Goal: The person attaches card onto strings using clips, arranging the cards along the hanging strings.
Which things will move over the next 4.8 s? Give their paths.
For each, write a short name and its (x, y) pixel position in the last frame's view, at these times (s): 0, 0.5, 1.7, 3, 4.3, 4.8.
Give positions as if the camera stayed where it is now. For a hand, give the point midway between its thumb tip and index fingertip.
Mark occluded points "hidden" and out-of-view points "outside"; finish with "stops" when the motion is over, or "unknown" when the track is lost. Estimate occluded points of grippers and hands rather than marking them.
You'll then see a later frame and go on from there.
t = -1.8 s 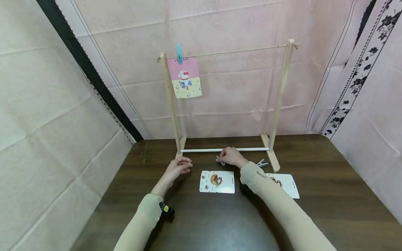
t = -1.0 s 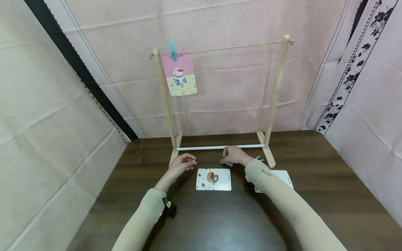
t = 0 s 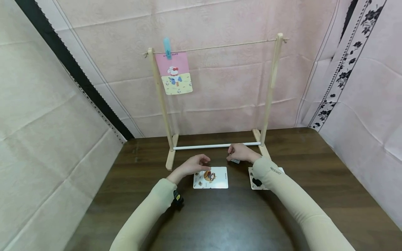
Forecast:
gray plastic clothespin: (235, 160) (236, 159) (244, 156) (245, 157) stops
left hand: (209, 165) (211, 170) (209, 176) stops
right hand: (226, 156) (229, 152) (237, 149) (238, 150) stops

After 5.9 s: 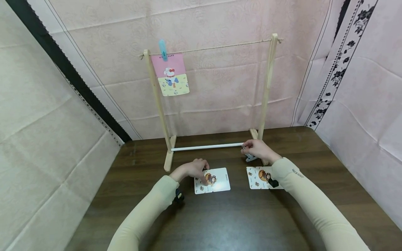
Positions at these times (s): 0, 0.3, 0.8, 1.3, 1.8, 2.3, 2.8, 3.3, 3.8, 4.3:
white monkey picture card: (212, 181) (212, 181) (213, 179) (212, 176) (212, 174) (212, 172) (211, 168) (212, 163) (210, 158) (212, 149)
gray plastic clothespin: (247, 155) (246, 155) (245, 155) (245, 154) (246, 154) (246, 153) (245, 153) (246, 151) (248, 149) (245, 145)
left hand: (207, 177) (207, 176) (209, 175) (208, 172) (208, 170) (207, 170) (207, 167) (206, 163) (205, 157) (206, 148)
right hand: (241, 149) (240, 149) (239, 150) (240, 149) (241, 148) (241, 147) (241, 147) (241, 145) (242, 143) (240, 139)

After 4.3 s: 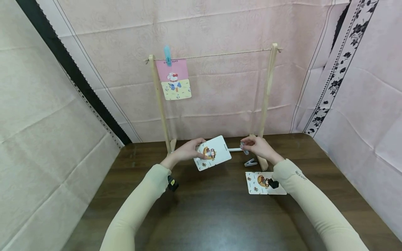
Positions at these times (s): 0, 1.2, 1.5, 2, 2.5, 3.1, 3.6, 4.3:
white monkey picture card: (212, 153) (205, 125) (205, 121) (208, 108) (211, 99) (213, 89) (211, 86) (210, 84)
gray plastic clothespin: (245, 149) (243, 139) (244, 137) stops
left hand: (206, 152) (198, 125) (197, 121) (198, 109) (201, 101) (204, 93) (204, 91) (203, 89)
right hand: (240, 144) (239, 134) (240, 132) (241, 131) stops

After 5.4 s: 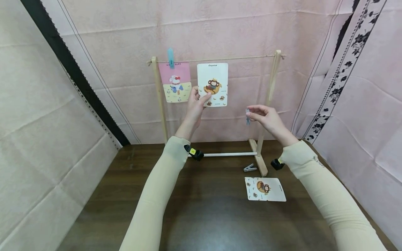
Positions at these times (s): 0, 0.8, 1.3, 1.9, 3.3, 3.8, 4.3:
gray plastic clothespin: (247, 116) (250, 88) (252, 73) (249, 55) (224, 36) (219, 44) (215, 49)
right hand: (246, 111) (250, 82) (250, 66) (248, 47) (225, 25) (219, 33) (214, 40)

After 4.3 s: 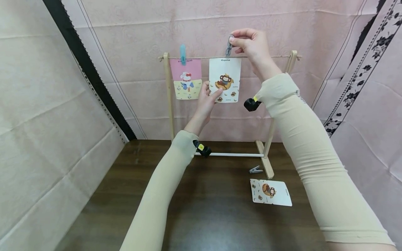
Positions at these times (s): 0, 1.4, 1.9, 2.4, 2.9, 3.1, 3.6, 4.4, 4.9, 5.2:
gray plastic clothespin: (229, 47) (227, 56) stops
left hand: (218, 85) (217, 86) (217, 87) (217, 87) (217, 88) (216, 89) (214, 95) (215, 109) (218, 118) (223, 123)
right hand: (229, 37) (225, 47) (225, 48) (225, 47) (226, 49) (230, 49) (239, 51) (262, 75) (272, 90) (274, 101)

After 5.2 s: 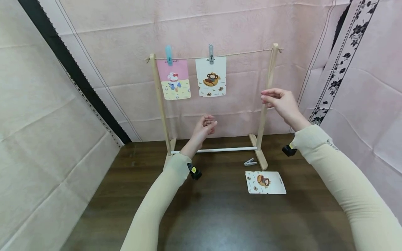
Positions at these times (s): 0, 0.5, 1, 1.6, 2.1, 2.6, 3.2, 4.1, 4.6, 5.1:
left hand: (214, 120) (223, 128) (237, 140) (247, 155) (248, 163) (248, 168) (255, 172) (260, 177) (258, 179) (251, 178)
right hand: (260, 94) (266, 108) (271, 119) (273, 133) (275, 142) (276, 147) (281, 148) (279, 151) (278, 153) (274, 156)

